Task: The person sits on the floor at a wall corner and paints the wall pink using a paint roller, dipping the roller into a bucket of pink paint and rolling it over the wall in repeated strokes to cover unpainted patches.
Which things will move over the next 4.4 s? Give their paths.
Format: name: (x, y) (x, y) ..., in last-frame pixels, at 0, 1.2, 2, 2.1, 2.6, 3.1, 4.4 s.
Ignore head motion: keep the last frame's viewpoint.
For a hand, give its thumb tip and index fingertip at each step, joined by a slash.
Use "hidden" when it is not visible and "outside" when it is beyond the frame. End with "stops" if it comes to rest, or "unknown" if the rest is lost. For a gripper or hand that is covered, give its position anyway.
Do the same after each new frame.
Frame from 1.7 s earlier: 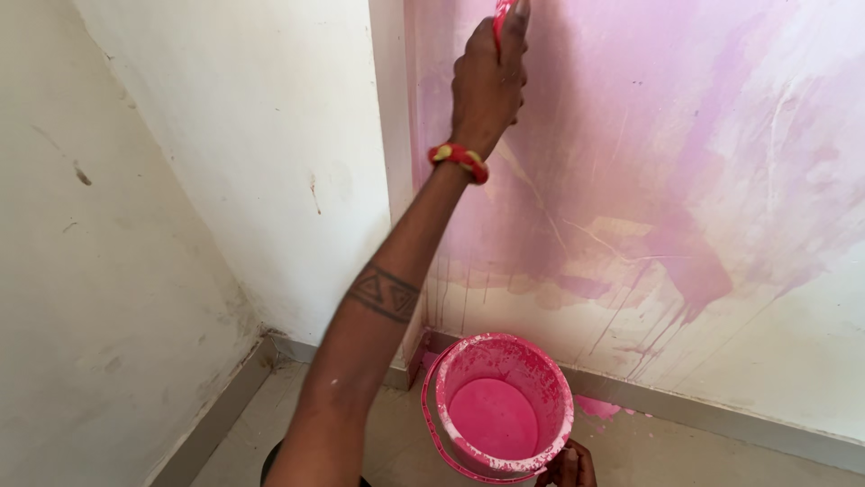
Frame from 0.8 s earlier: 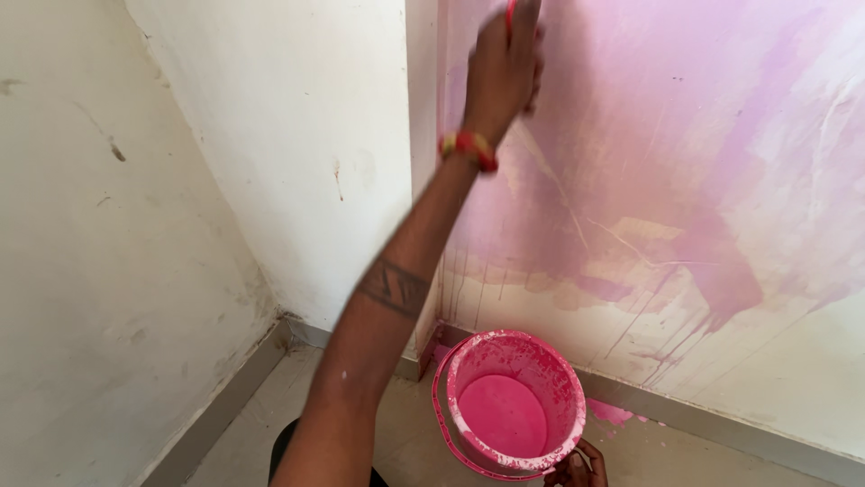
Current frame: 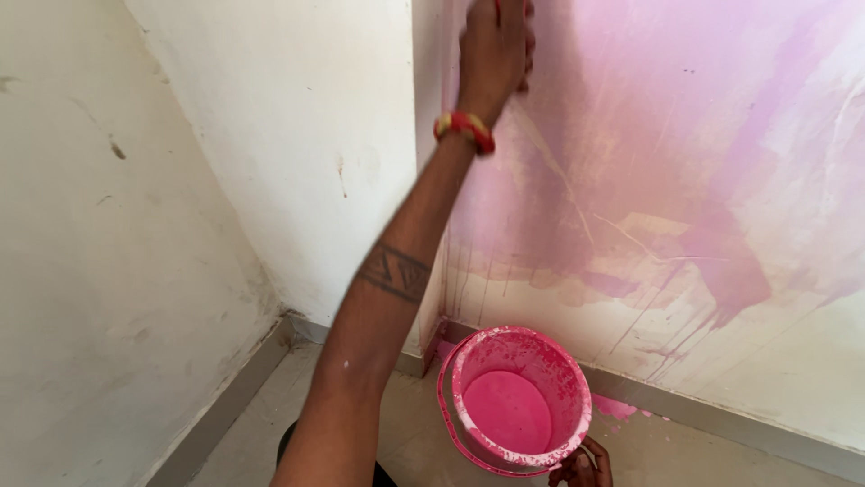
small paint roller with red handle: (499, 5) (476, 13) (496, 52) (498, 56) (475, 139) (487, 110) (529, 141)
left hand: outside/(525, 24) (479, 27)/(488, 78) (486, 25)/(493, 67) (488, 27)/(492, 69) (480, 160)/(490, 184) (497, 147)/(504, 148) (532, 178)/(533, 192)
right hand: (581, 430)/(576, 408) (574, 437)/(568, 413) (584, 451)/(572, 429) (585, 447)/(571, 425) (586, 440)/(569, 414) (592, 442)/(571, 421) (595, 450)/(571, 430)

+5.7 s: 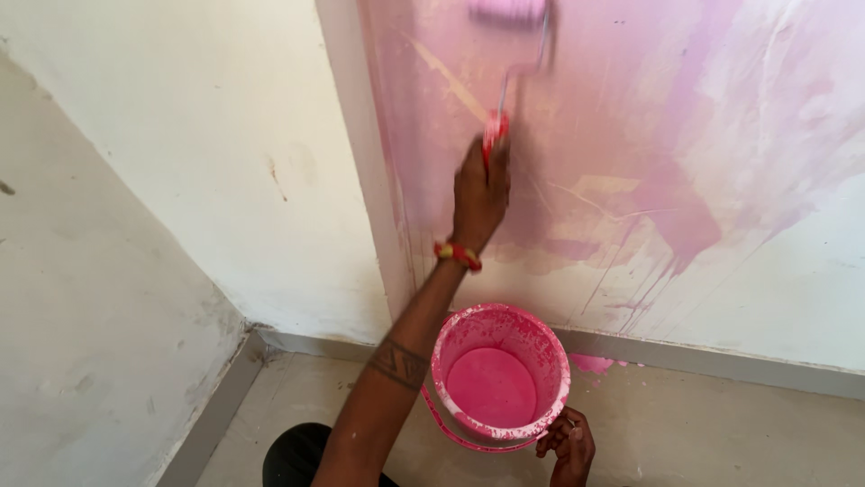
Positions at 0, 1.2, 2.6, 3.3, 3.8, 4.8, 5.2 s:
small paint roller with red handle: (501, 103) (507, 133) hidden (540, 111) (514, 224) (521, 172) outside
left hand: (505, 140)/(508, 160) (512, 165)/(518, 197) outside (367, 387)/(365, 381) (494, 260)/(488, 251) (530, 218)/(524, 226) (548, 46)/(536, 59)
right hand: (581, 405)/(553, 392) (526, 258)/(536, 225) unknown

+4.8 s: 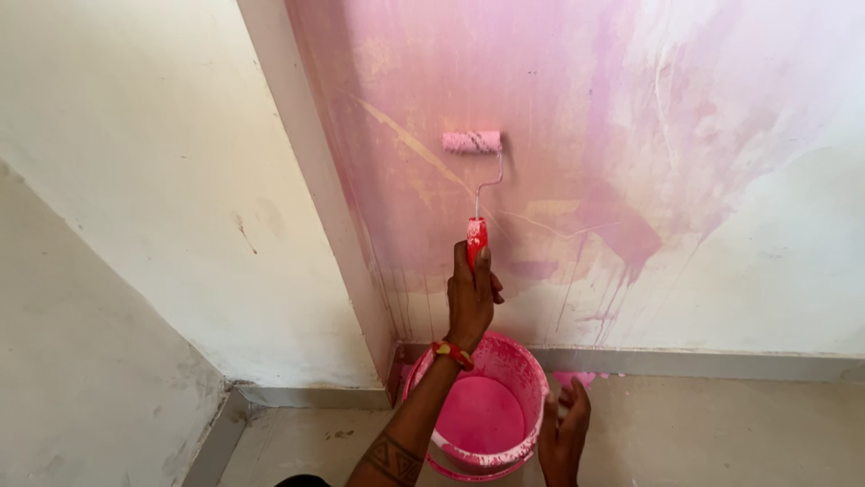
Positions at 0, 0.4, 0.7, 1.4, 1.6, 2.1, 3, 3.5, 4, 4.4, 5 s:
small paint roller with red handle: (477, 208) (478, 56) (473, 169) (481, 88) (483, 219) (509, 113) (516, 104) (508, 250) (517, 116) (503, 224) (488, 101)
left hand: (490, 248)/(488, 256) (480, 103)/(474, 113) (478, 204)/(472, 208) (492, 128)/(483, 132) (491, 240)/(485, 242) (516, 153)/(503, 153) (520, 148)/(503, 147) (517, 269)/(505, 272) (522, 154)/(506, 156) (510, 245)/(502, 252) (500, 131)/(487, 140)
right hand: (549, 384)/(572, 367) (556, 379)/(543, 371) (556, 389)/(544, 378) (562, 399)/(546, 383) (562, 403)/(546, 386) (561, 410)/(545, 389) (561, 414)/(547, 388) (558, 422)/(546, 394) (558, 418)/(547, 391) stops

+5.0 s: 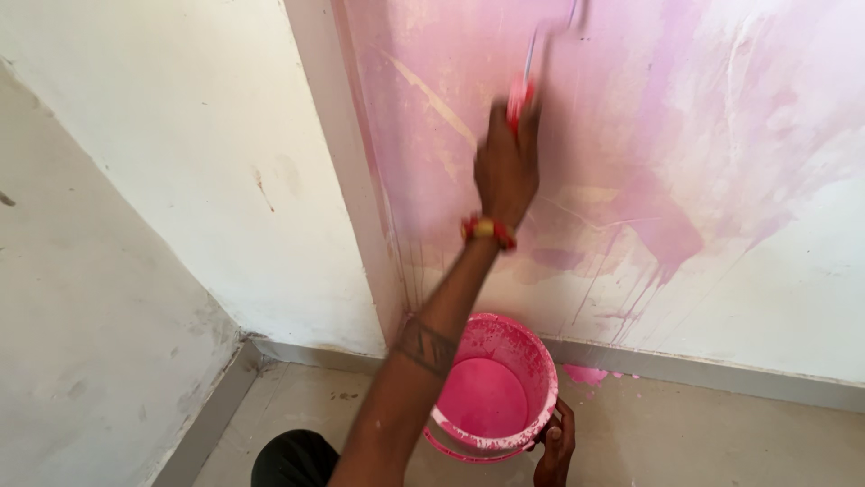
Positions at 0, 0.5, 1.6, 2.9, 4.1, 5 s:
small paint roller with red handle: (526, 70) (494, 148) (475, 54) (454, 156) (434, 188) (420, 174)
left hand: (535, 106)/(520, 115) (500, 179)/(490, 185) (486, 84)/(479, 101) (462, 181)/(462, 192) (441, 207)/(441, 215) (428, 197)/(429, 204)
right hand: (560, 411)/(553, 380) (559, 411)/(553, 381) (557, 412)/(554, 383) (555, 409)/(554, 379) (553, 412)/(553, 378) (544, 405)/(553, 378)

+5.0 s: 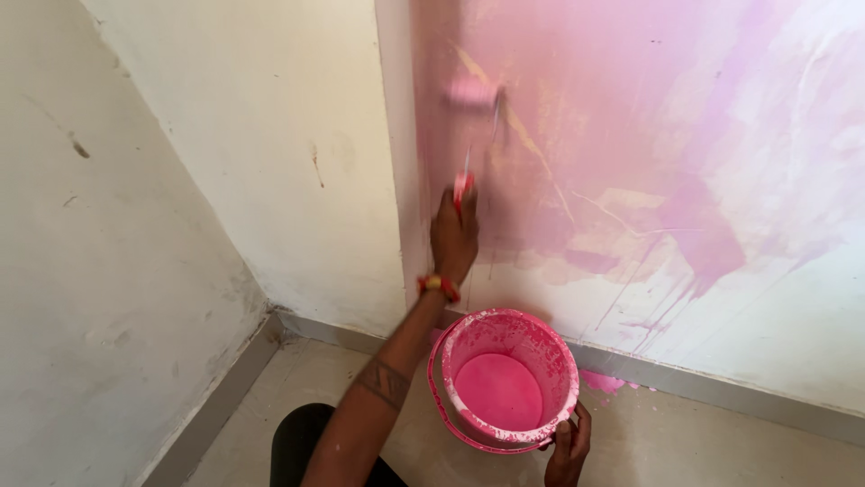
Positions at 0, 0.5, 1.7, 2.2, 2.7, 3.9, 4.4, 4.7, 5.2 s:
small paint roller with red handle: (465, 165) (467, 70) hidden (439, 131) hidden (499, 58) outside (528, 71) outside
left hand: (471, 187)/(470, 195) (474, 100)/(475, 115) outside (454, 121)/(461, 144) unknown
right hand: (565, 401)/(573, 377) (566, 402)/(574, 376) (565, 398)/(576, 372) (565, 405)/(569, 389) (564, 365)/(559, 357) (562, 355)/(555, 349) stops

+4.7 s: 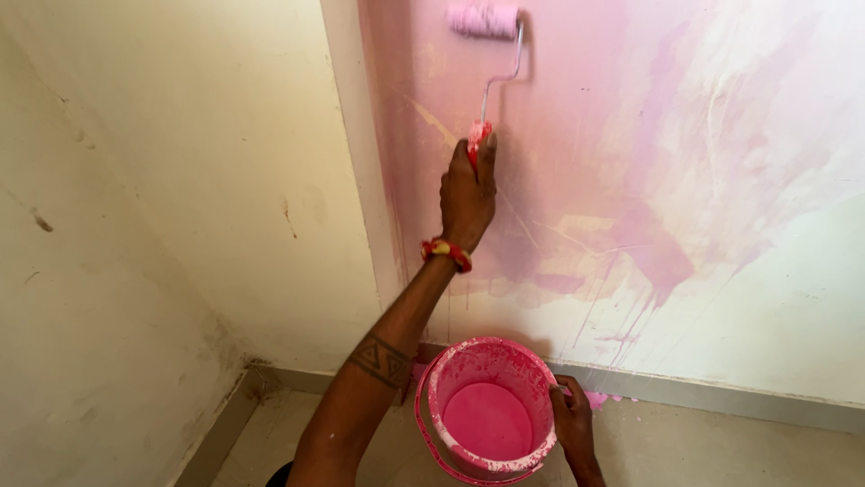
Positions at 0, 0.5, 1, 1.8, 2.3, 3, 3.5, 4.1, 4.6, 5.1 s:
small paint roller with red handle: (484, 111) (522, 34) (539, 54) (540, 56) (536, 67) (530, 18) (500, 143) (495, 162) (482, 221) (479, 261)
left hand: (489, 133)/(485, 145) (536, 57)/(524, 72) (542, 84)/(526, 96) (547, 79)/(534, 99) (550, 93)/(534, 106) (550, 4)/(533, 32) (508, 167)/(501, 183) (502, 190)/(496, 203) (486, 244)/(482, 251) (483, 282)/(482, 293)

